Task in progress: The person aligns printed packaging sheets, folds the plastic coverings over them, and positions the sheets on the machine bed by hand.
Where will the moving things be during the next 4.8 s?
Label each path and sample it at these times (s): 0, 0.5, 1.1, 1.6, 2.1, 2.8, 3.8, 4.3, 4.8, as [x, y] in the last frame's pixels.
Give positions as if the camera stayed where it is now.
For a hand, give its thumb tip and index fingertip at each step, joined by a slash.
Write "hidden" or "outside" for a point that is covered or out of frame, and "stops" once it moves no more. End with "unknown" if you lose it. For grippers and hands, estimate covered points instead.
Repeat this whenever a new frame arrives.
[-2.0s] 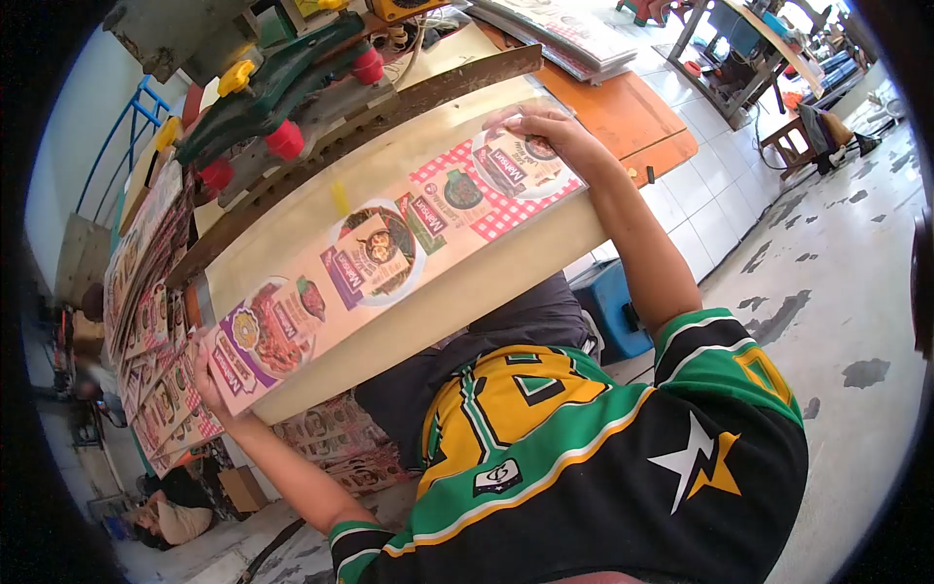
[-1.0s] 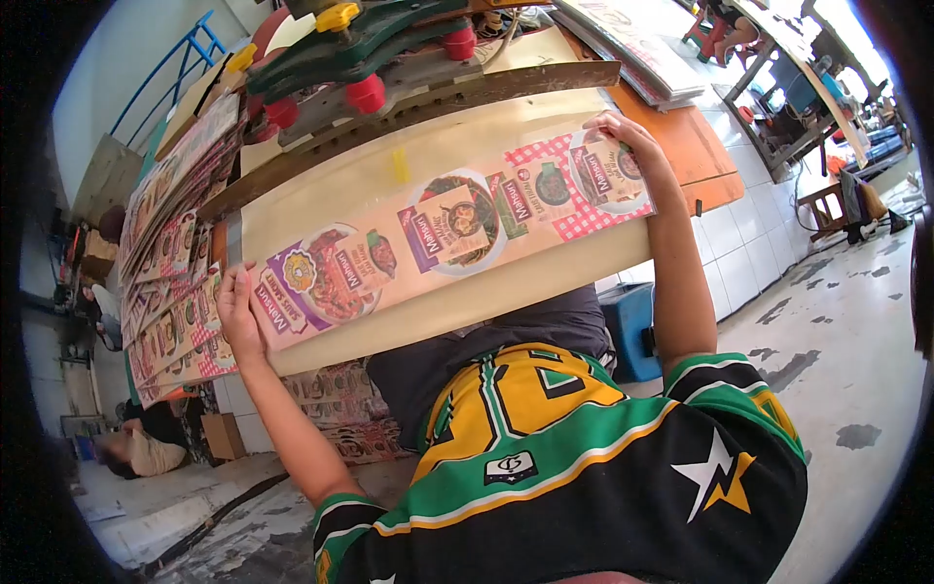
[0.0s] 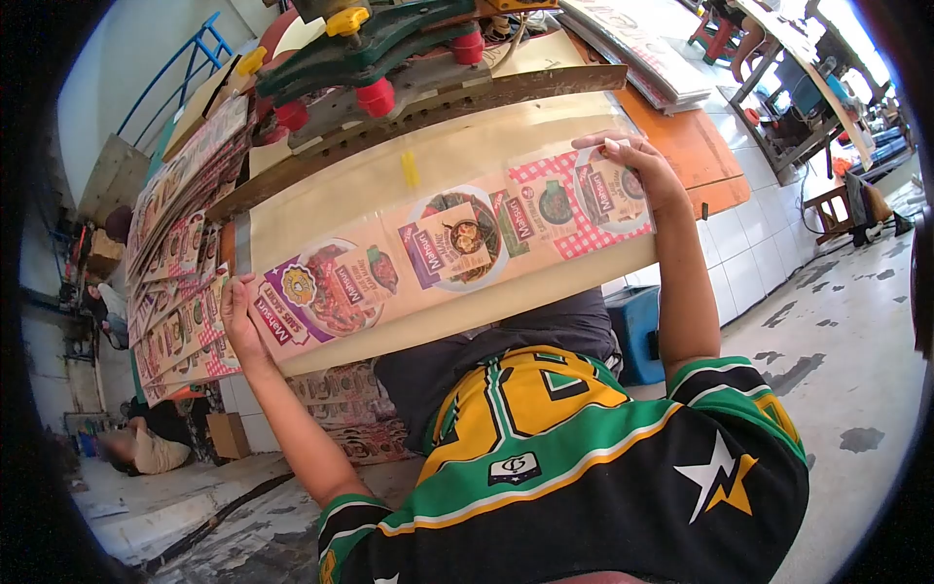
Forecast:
long pink printed packaging sheet in clear plastic: [450, 245] [451, 245] [451, 243] [453, 245] [453, 244] [451, 224] [446, 174] [444, 174] [436, 174]
left hand: [235, 285]/[249, 280] [237, 284]/[249, 280] [235, 283]/[248, 281] [236, 281]/[249, 280] [239, 279]/[254, 283] [223, 306]/[229, 295] [271, 244]/[273, 229] stops
right hand: [608, 148]/[581, 145] [606, 149]/[581, 149] [605, 146]/[579, 149] [602, 146]/[581, 152] [598, 142]/[579, 146] [648, 136]/[629, 137] [599, 132]/[592, 122] stops

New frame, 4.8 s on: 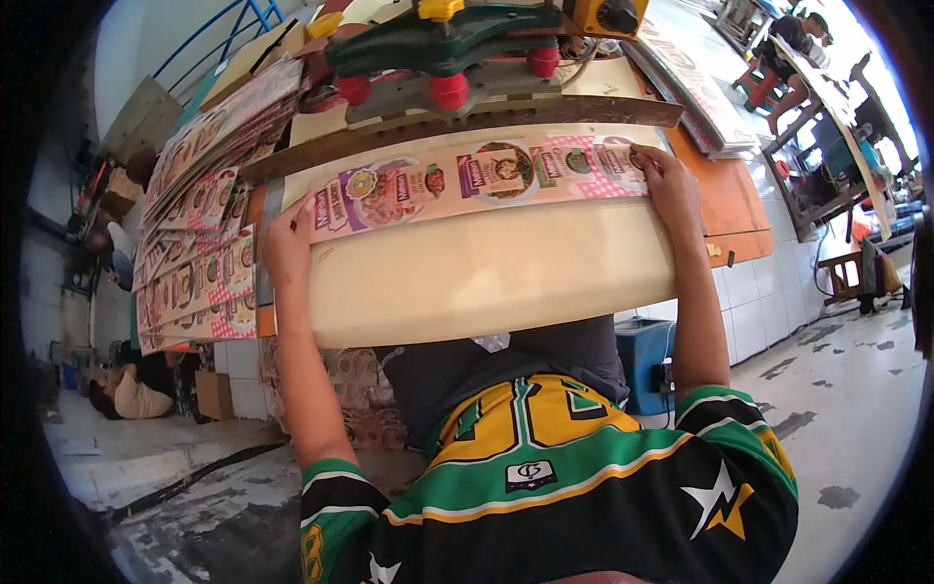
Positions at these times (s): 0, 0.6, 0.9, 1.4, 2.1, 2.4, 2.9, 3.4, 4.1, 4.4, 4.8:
left hand: [306, 206]/[305, 196] [309, 204]/[307, 195] [307, 202]/[308, 193] [305, 204]/[306, 189] [304, 205]/[307, 192] [306, 203]/[306, 193] [307, 202]/[307, 196] [310, 200]/[309, 193] [310, 239]/[307, 226] stops
right hand: [641, 157]/[640, 150] [643, 155]/[641, 150] [643, 156]/[641, 150] [642, 156]/[639, 149] [644, 159]/[641, 152] [644, 157]/[640, 151] [642, 157]/[641, 151] [644, 157]/[643, 150] [653, 177]/[647, 166] stops

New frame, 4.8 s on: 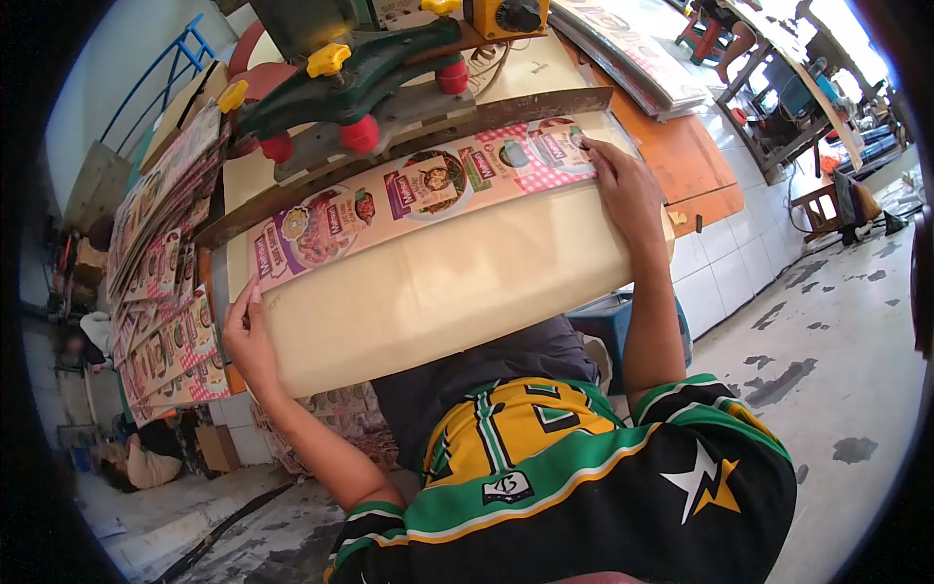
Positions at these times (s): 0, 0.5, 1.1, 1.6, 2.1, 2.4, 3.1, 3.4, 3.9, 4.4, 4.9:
left hand: [254, 291]/[250, 277] [253, 293]/[248, 278] [254, 293]/[248, 279] [253, 293]/[247, 278] [252, 296]/[248, 279] [254, 294]/[249, 278] [254, 291]/[249, 278] [254, 290]/[249, 277] [257, 284]/[251, 269] [248, 252]/[251, 233] [248, 248]/[250, 233]
right hand: [596, 154]/[590, 143] [595, 154]/[588, 141] [595, 154]/[590, 143] [596, 154]/[590, 143] [594, 153]/[587, 140] [596, 153]/[589, 140] [595, 152]/[590, 140] [595, 153]/[589, 141] [597, 150]/[592, 137] [576, 133]/[575, 125] [578, 131]/[573, 124]

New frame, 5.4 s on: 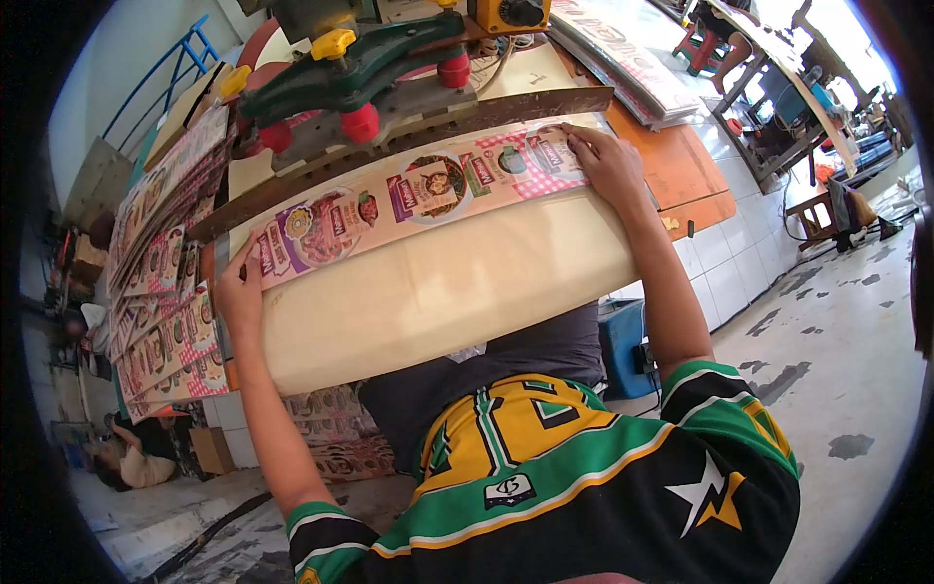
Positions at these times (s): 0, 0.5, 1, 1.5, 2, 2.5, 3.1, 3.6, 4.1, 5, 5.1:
long pink printed packaging sheet in clear plastic: [422, 191] [421, 192] [424, 189] [418, 198] [418, 197] [416, 195] [413, 225] [435, 278] [431, 379] [440, 384] [442, 383]
left hand: [251, 251]/[252, 230] [250, 255]/[248, 238] [244, 254]/[236, 239] [207, 273]/[194, 257] [201, 276]/[182, 262] [201, 275]/[184, 260] [186, 280]/[176, 269] [189, 352]/[199, 336] [422, 393]/[388, 348] [427, 358]/[424, 355] [424, 359]/[423, 356]
right hand: [575, 139]/[567, 130] [578, 140]/[570, 124] [597, 124]/[591, 108] [615, 141]/[596, 138] [615, 145]/[596, 140] [613, 147]/[596, 144] [594, 168]/[574, 154] [621, 162]/[596, 153] [462, 368]/[446, 352] [448, 394]/[446, 375] [450, 393]/[447, 374]

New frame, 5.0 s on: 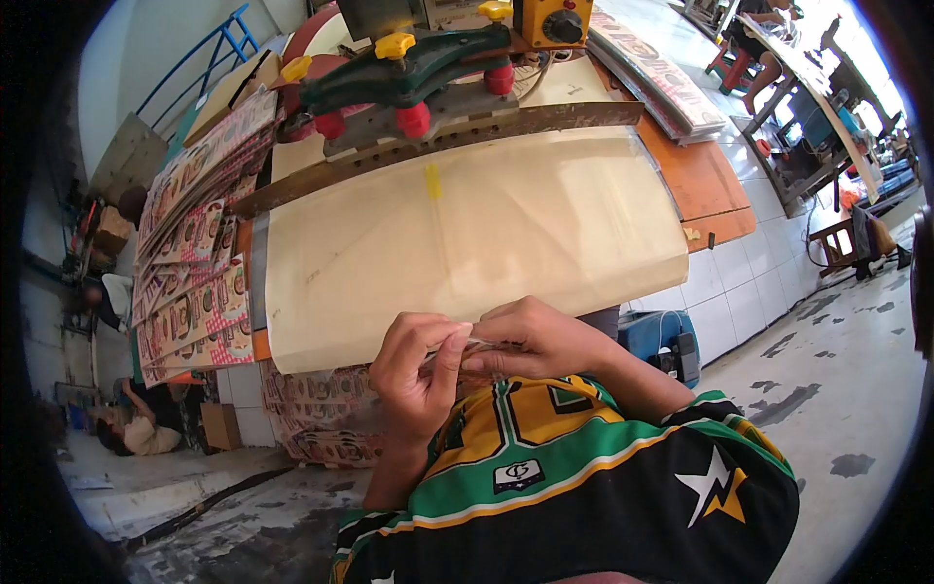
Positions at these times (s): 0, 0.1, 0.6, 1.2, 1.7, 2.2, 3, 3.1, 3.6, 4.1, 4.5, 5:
long pink printed packaging sheet in clear plastic: [470, 358] [471, 358] [462, 361] [430, 365] [447, 350] [458, 343] [491, 376] [490, 376] [487, 366] [478, 361] [444, 351] [420, 356]
left hand: [460, 331]/[458, 328] [458, 332]/[457, 329] [444, 344]/[444, 346] [397, 349]/[405, 357] [398, 302]/[430, 304] [441, 283]/[444, 287] [474, 390]/[466, 379] [471, 389]/[466, 381] [473, 373]/[460, 376] [479, 342]/[490, 327] [406, 336]/[438, 329] [288, 331]/[310, 332]
right hand: [476, 368]/[475, 352] [477, 368]/[476, 352] [469, 377]/[471, 364] [446, 380]/[434, 363] [463, 339]/[458, 327] [476, 327]/[474, 317] [497, 391]/[488, 382] [498, 392]/[486, 383] [494, 386]/[480, 376] [481, 366]/[467, 353] [452, 371]/[453, 354] [442, 363]/[424, 349]

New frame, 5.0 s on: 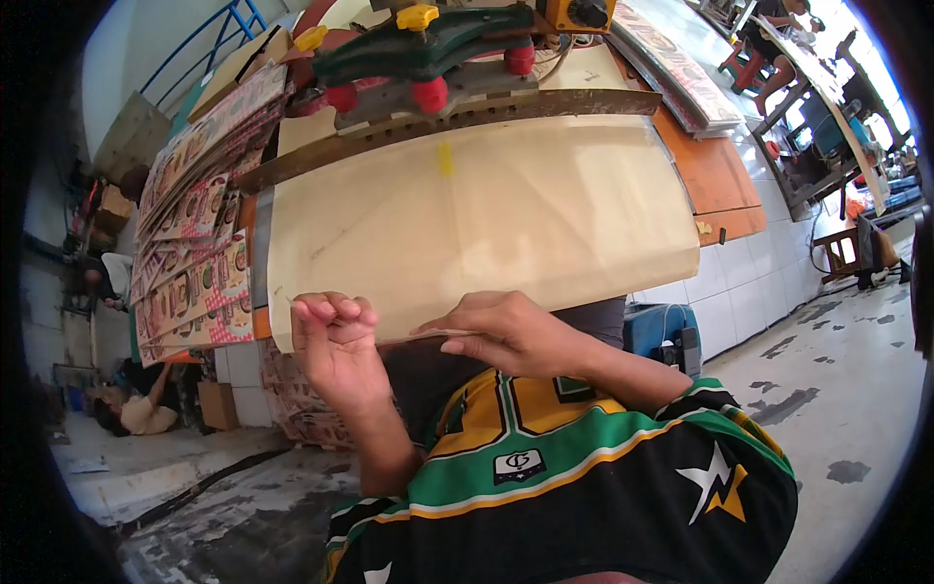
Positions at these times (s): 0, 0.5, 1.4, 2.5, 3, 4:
long pink printed packaging sheet in clear plastic: [430, 337] [563, 325] [581, 189] [532, 212] [545, 205] [528, 208]
left hand: [293, 308]/[316, 310] [171, 391]/[168, 395] [242, 272]/[264, 259] [244, 263]/[250, 260] [233, 406]/[250, 400] [250, 402]/[264, 394]
right hand: [453, 345]/[434, 331] [757, 219]/[743, 215] [762, 162]/[746, 143] [709, 177]/[693, 164] [713, 170]/[701, 155] [732, 180]/[722, 159]

